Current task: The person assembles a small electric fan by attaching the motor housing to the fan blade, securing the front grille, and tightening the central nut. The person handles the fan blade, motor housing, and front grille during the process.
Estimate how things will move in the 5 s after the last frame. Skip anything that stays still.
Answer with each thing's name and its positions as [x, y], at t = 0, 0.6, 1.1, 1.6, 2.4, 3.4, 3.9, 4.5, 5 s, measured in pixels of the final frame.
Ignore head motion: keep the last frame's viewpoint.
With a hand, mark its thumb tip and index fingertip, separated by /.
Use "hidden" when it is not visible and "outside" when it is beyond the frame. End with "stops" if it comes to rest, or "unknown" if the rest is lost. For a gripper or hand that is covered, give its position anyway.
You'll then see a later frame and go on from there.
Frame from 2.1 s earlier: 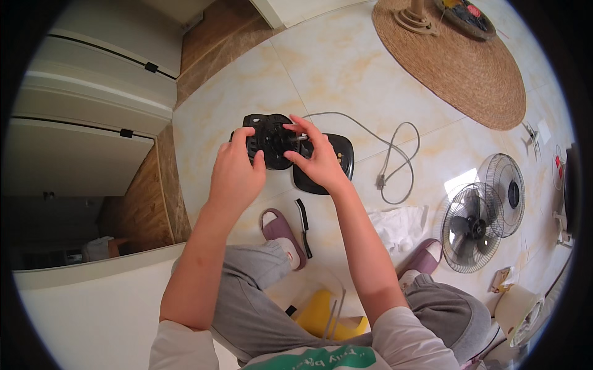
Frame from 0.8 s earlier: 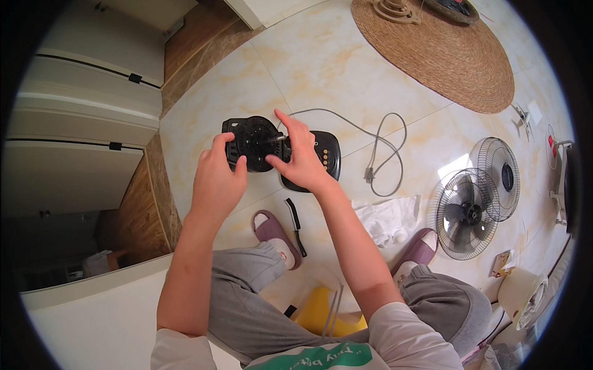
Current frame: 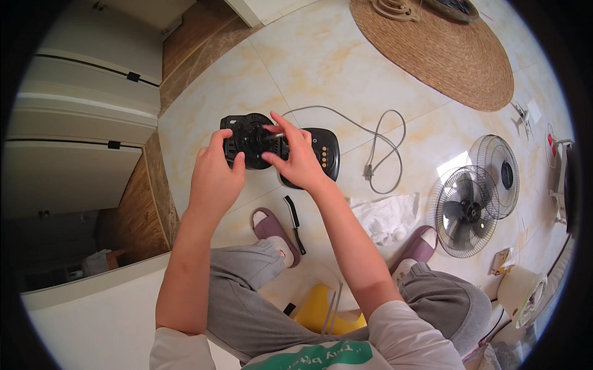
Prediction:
left hand: [239, 154]/[227, 133] [238, 156]/[229, 134] [234, 156]/[228, 135] [235, 156]/[228, 134] [235, 155]/[228, 133] [226, 154]/[220, 131] [225, 152]/[220, 130] [231, 155]/[225, 131] [237, 157]/[227, 134]
right hand: [267, 154]/[278, 116] [260, 151]/[271, 126] [260, 152]/[272, 130] [259, 146]/[273, 132] [255, 152]/[276, 142] [254, 151]/[271, 136] [253, 153]/[268, 134] [254, 143]/[271, 156] [258, 151]/[271, 131]

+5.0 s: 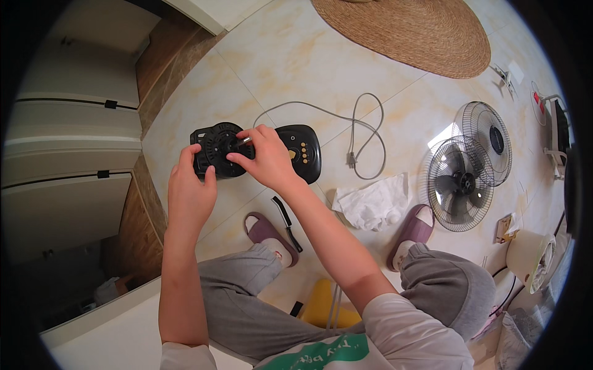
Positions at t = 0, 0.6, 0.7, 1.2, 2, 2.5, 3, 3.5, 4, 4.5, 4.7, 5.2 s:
black fan body with motor housing and base: [225, 150] [226, 148] [226, 148] [227, 149] [219, 148] [216, 150] [214, 152] [229, 151] [243, 157] [237, 166] [227, 159] [231, 152]
black wire rear fan grille: [462, 182] [462, 182] [462, 182] [462, 182] [462, 182] [462, 182] [462, 182] [462, 182] [464, 181] [445, 157] [432, 150] [352, 279]
dark translucent fan blade: [461, 184] [461, 184] [461, 184] [461, 184] [461, 184] [461, 184] [461, 184] [461, 184] [461, 184] [449, 169] [427, 176] [407, 169]
left hand: [210, 168]/[197, 148] [210, 168]/[198, 147] [209, 167]/[198, 147] [208, 167]/[197, 147] [202, 172]/[198, 146] [191, 167]/[181, 145] [188, 167]/[185, 146] [193, 165]/[187, 145] [212, 166]/[211, 138] [231, 174]/[227, 146] [243, 175]/[239, 151] [284, 292]/[280, 213]
right hand: [232, 158]/[242, 136] [229, 158]/[245, 145] [231, 155]/[246, 141] [232, 162]/[247, 140] [220, 157]/[242, 151] [225, 161]/[237, 137] [221, 160]/[239, 151] [330, 151]/[346, 144] [432, 186]/[433, 183] [492, 159]/[485, 161] [491, 165]/[484, 164] [326, 310]/[327, 310]

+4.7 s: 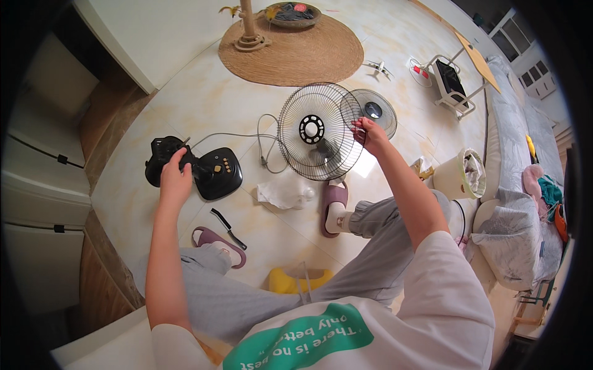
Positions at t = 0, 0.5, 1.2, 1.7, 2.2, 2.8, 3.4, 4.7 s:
black wire rear fan grille: [318, 130] [252, 149] [196, 133] [185, 140] [177, 146] [175, 149] [170, 153] [179, 145]
dark translucent fan blade: [323, 152] [308, 155] stops
left hand: [186, 164]/[183, 149] [221, 183]/[213, 155] [164, 160]/[151, 140] [156, 163]/[143, 149] [146, 171]/[134, 160] [143, 168]/[134, 158] [120, 164]/[125, 163] [117, 149]/[131, 147]
right hand: [362, 117]/[357, 119] [257, 208]/[255, 196] [240, 152]/[254, 140] [230, 167]/[234, 154] [221, 172]/[226, 159] [215, 182]/[221, 169] [207, 196]/[215, 184] [208, 203]/[222, 194]

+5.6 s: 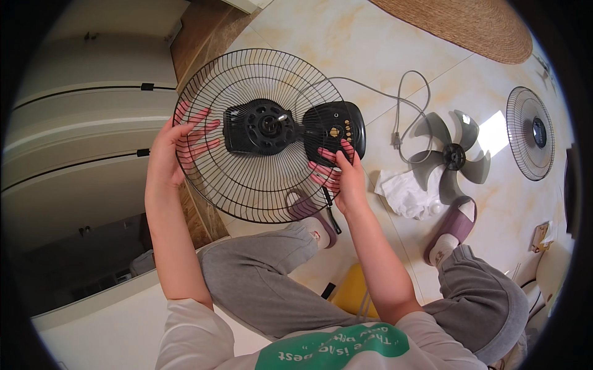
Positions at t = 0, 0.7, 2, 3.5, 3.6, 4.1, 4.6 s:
left hand: [190, 126]/[194, 108] [189, 125]/[193, 109] [192, 150]/[190, 124] [202, 124]/[226, 122] [188, 120]/[222, 119] [172, 116]/[225, 118] [173, 121]/[223, 126]
right hand: [339, 154]/[340, 144] [332, 162]/[335, 148] [331, 146]/[332, 133] [330, 152]/[334, 139] [331, 152]/[335, 140] [331, 154]/[334, 145] [330, 147]/[333, 138]

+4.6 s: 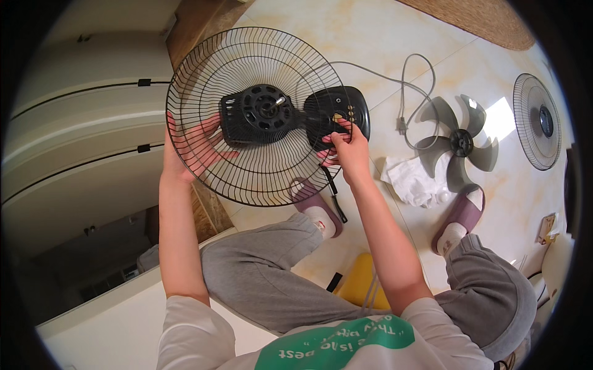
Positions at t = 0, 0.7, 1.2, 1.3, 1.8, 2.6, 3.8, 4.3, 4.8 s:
black fan body with motor housing and base: [267, 116] [268, 115] [269, 115] [269, 115] [269, 116] [267, 116] [309, 155] [303, 151] [303, 151]
black wire rear fan grille: [263, 111] [260, 110] [261, 110] [260, 110] [258, 112] [257, 113] [315, 131] [312, 142] [321, 141]
left hand: [168, 115]/[220, 116] [177, 112]/[224, 115] [179, 110]/[226, 114] [179, 110]/[225, 115] [185, 112]/[224, 115] [167, 104]/[207, 102] [258, 107]/[279, 96] [250, 174]/[239, 153] [252, 180]/[248, 163]
right hand: [333, 134]/[336, 124] [322, 141]/[324, 134] [323, 145]/[325, 138] [322, 145]/[324, 137] [322, 146]/[328, 134] [322, 145]/[340, 117] [339, 191]/[355, 189] [344, 187]/[362, 187] [347, 190]/[362, 188]

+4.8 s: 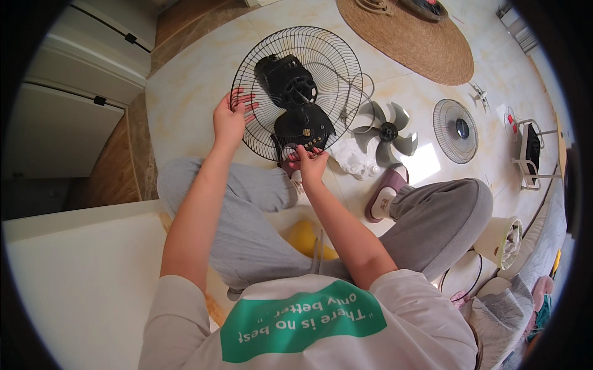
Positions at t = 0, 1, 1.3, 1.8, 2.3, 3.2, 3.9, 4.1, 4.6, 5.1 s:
black wire rear fan grille: [297, 92] [289, 89] [290, 85] [289, 85] stops
left hand: [241, 102]/[243, 89] [230, 100]/[228, 88] [230, 99]/[227, 90] [230, 99]/[226, 89] [231, 91]/[230, 80] [230, 90]/[230, 78] [229, 89]/[228, 79] [227, 89]/[226, 80] [227, 92]/[225, 85] [227, 94]/[225, 87]
right hand: [301, 144]/[312, 148] [336, 95]/[345, 87] [348, 87]/[346, 81] [347, 86]/[344, 81] [344, 92]/[341, 87] [343, 92]/[340, 87] [342, 92]/[340, 86] [342, 91]/[339, 85] stops

